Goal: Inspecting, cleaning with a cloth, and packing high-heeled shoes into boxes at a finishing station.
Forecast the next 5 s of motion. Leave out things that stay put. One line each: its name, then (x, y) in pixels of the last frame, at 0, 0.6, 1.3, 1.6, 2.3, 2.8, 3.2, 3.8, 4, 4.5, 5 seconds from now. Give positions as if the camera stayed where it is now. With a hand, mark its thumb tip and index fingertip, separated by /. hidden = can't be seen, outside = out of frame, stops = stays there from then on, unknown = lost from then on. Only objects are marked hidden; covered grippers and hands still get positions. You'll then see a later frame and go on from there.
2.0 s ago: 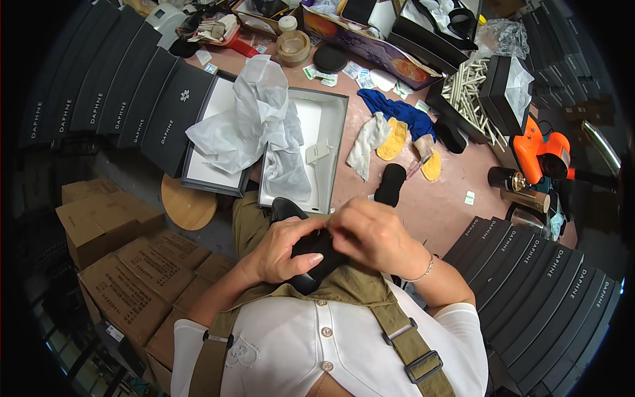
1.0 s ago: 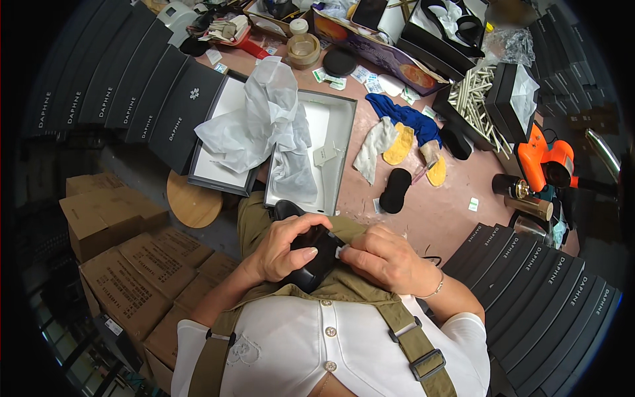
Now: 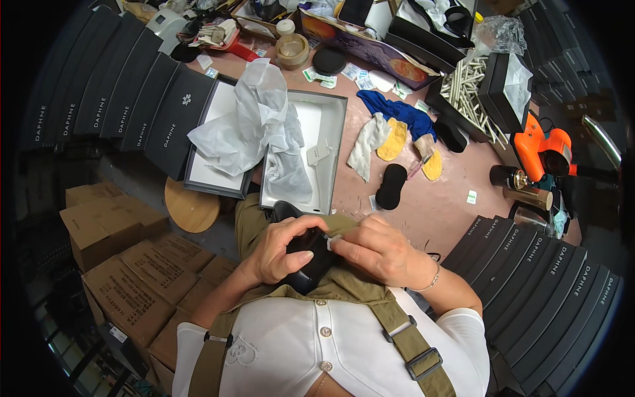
black high-heeled loafer: (306, 253) (305, 253) (306, 247) (306, 249) (313, 246) (300, 219) (318, 232) (299, 234) (291, 227) (264, 228) (207, 202)
beige stained cloth: (332, 241) (331, 241) (369, 246) (358, 249) (375, 213) (391, 125) (405, 134) stops
black oval sponge pad: (391, 187) (391, 187) (391, 187) (391, 187) (391, 187) (391, 187) (399, 174) (365, 161) (389, 152) stops
left hand: (307, 259)/(320, 227) (307, 261)/(319, 227) (306, 257)/(319, 223) (314, 263)/(323, 224) (314, 255)/(327, 223) (300, 214)/(307, 180) (303, 199)/(322, 194) (276, 202)/(300, 193) (266, 201)/(286, 182) (254, 208)/(265, 189) (190, 166)/(213, 159)
right hand: (352, 263)/(337, 245) (351, 262)/(335, 246) (360, 254)/(356, 246) (349, 253)/(350, 245) (352, 184)/(353, 178) (402, 108)/(402, 100) (395, 188)/(400, 170) (374, 176)/(367, 162) (377, 156)/(385, 132) (276, 210)/(280, 197) (267, 173)/(252, 161)

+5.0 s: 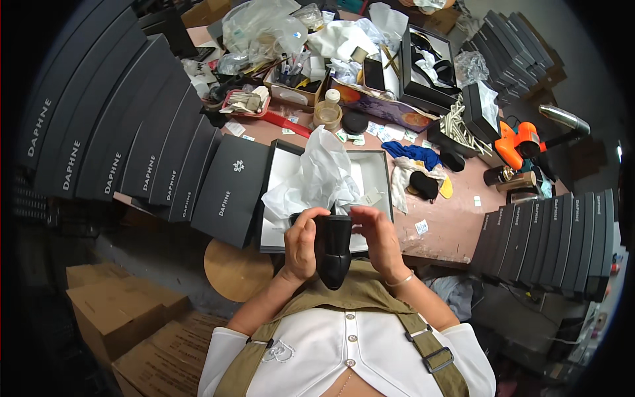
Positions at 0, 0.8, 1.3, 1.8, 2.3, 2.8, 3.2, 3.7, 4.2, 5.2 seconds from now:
black high-heeled loafer: (331, 249) (344, 256) (373, 212) (367, 200) (338, 195) (325, 190) (324, 199) (322, 222) (330, 260) (297, 226)
white cleaning cloth: (400, 187) (400, 187) (400, 187) (400, 187) (362, 121) (337, 110) (402, 119) (333, 103) (342, 266) (419, 215)
clear bottle with white cap: (330, 106) (330, 106) (330, 106) (330, 106) (330, 106) (327, 106) (365, 111) (327, 108) stops
left hand: (310, 220)/(324, 213) (351, 249)/(351, 224) (363, 190)/(365, 197) (352, 172)/(364, 186) (329, 171)/(343, 181) (314, 167)/(331, 176) (315, 173)/(331, 183) (308, 190)/(324, 202) (318, 230)/(339, 237) (265, 168)/(297, 177)
right hand: (382, 212)/(353, 209) (409, 197)/(405, 199) (405, 151)/(407, 152) (400, 195)/(404, 194) (361, 113)/(362, 108) (330, 112)/(335, 95) (392, 109)/(398, 108) (337, 106)/(330, 93) (350, 263)/(342, 252) (416, 214)/(417, 205)

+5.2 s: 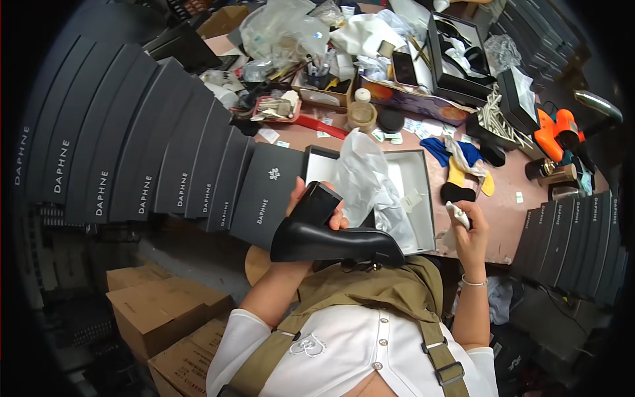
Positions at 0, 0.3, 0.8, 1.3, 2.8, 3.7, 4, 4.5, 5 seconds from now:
black high-heeled loafer: (329, 239) (337, 250) (331, 258) (327, 261) (348, 175) (368, 166) stops
black high-heeled loafer: hidden hidden hidden hidden hidden (411, 214) (397, 215) (458, 196) (378, 232)
white cleaning cloth: (457, 217) (448, 214) (344, 268) (347, 272) (454, 170) stops
white tissue wrapping sheet: (357, 177) (357, 177) (357, 177) (357, 177) (362, 174) (374, 172) stops
white tissue wrapping sheet: (393, 217) (393, 217) (393, 217) (393, 217) (381, 199) (392, 214) (395, 216) (397, 202) (405, 209)
crumpled paper stuffing ball: hidden hidden hidden hidden hidden hidden hidden (456, 188) (433, 195)
left hand: (295, 181)/(328, 189) (306, 191)/(337, 205) (332, 206)/(353, 227) (328, 211)/(353, 229) (340, 220)/(339, 211) (321, 168)/(362, 168) (308, 160)/(338, 158) (406, 242)/(394, 231) (354, 187)/(385, 195)
right hand: (454, 219)/(455, 209) (446, 218)/(446, 207) (358, 271)/(346, 260) (360, 273)/(348, 262) (381, 223)/(392, 207) (423, 246)/(433, 214) (441, 246)/(432, 220) (459, 231)/(476, 208) (387, 236)/(388, 217)

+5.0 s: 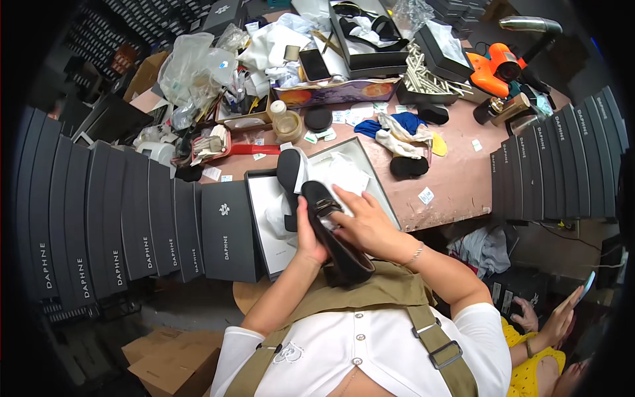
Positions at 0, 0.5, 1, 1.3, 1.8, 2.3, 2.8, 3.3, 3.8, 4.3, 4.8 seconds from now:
black high-heeled loafer: (332, 233) (304, 228) (316, 231) (311, 247) (308, 240) (310, 244) (296, 232) (306, 240) (317, 239) (328, 238) (325, 238)
crumpled paper stuffing ball: (375, 179) (354, 193) (344, 202) stops
white paper shoe insert: hidden hidden hidden hidden hidden hidden (336, 195) (354, 182) stops
left hand: (296, 197)/(330, 194) (261, 207)/(302, 203) (272, 207)/(307, 200) (274, 225)/(304, 217) (271, 224)/(303, 217) (276, 226)/(304, 220) (251, 218)/(292, 213) (264, 222)/(294, 210) (286, 197)/(299, 198) (298, 188)/(311, 194) (301, 185)/(314, 191)
right hand: (341, 235)/(335, 217) (361, 211)/(361, 202) (330, 242)/(313, 228) (305, 246)/(298, 240) (323, 253)/(320, 249) (308, 239)/(309, 237) (350, 218)/(342, 205) (275, 222)/(288, 233) (323, 284)/(329, 253) (314, 254)/(316, 249) (313, 264)/(311, 245)

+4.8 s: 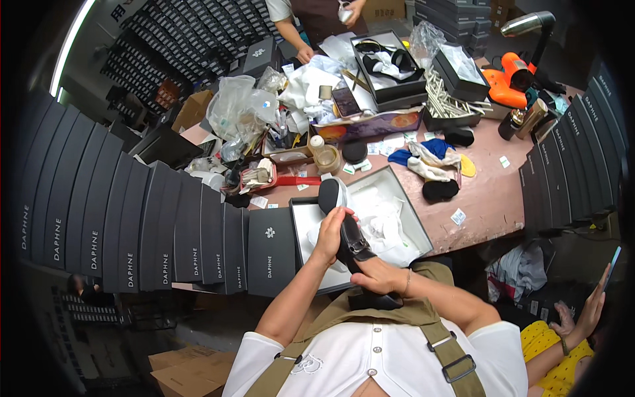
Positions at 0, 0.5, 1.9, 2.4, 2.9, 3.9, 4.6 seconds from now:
black high-heeled loafer: (359, 255) (348, 264) (349, 251) (339, 246) (343, 252) (376, 278) (365, 264)
left hand: (338, 208)/(350, 214) (313, 216)/(325, 222) (320, 257)/(325, 232) (296, 259)/(301, 227) (303, 272)/(312, 239) (314, 369)/(325, 353) (371, 339)/(301, 355)
right hand: (346, 277)/(347, 263) (321, 256)/(327, 267) (391, 240)/(350, 219) (393, 245)/(370, 239) (389, 249)/(344, 246) (386, 339)/(335, 338) (372, 316)/(318, 323)

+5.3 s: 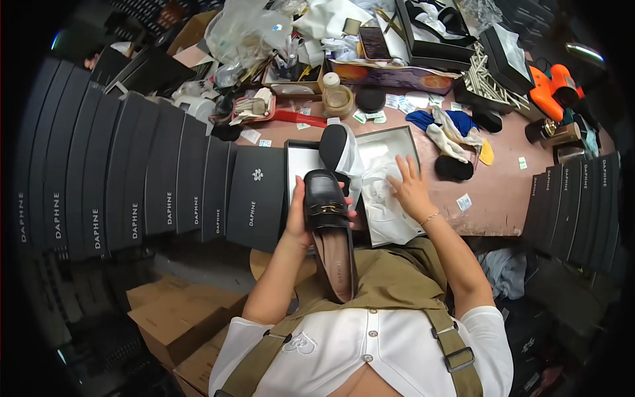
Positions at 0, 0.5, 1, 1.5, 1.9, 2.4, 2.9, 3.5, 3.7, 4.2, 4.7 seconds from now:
black high-heeled loafer: (330, 230) (339, 235) (332, 236) (340, 228) (355, 236) (326, 260) (335, 250) (354, 241) (366, 237) (360, 230) (372, 233)
crumpled paper stuffing ball: (379, 192) (379, 192) (392, 187) (399, 162) (338, 161) (322, 155) (342, 250) (356, 232) hidden hidden hidden
white paper shoe insert: (395, 173) (339, 240) hidden hidden hidden hidden hidden hidden hidden hidden hidden
left hand: (289, 178)/(337, 185) (303, 210)/(346, 209) (336, 237)/(334, 210) (334, 220)/(334, 201) (354, 221)/(347, 204) (316, 256)/(338, 250) (328, 244)/(329, 217) (360, 240)/(341, 218) (374, 244)/(343, 215) (374, 246)/(341, 208) (384, 261)/(341, 211)
right hand: (398, 192)/(391, 176) (361, 257)/(353, 249) (396, 190)/(386, 179) (405, 171)/(400, 151) (345, 167)/(341, 152) (330, 175)/(327, 151) (352, 261)/(337, 247) (371, 246)/(363, 238) (384, 244)/(377, 236) (381, 234)/(371, 217) (381, 241)/(370, 187)

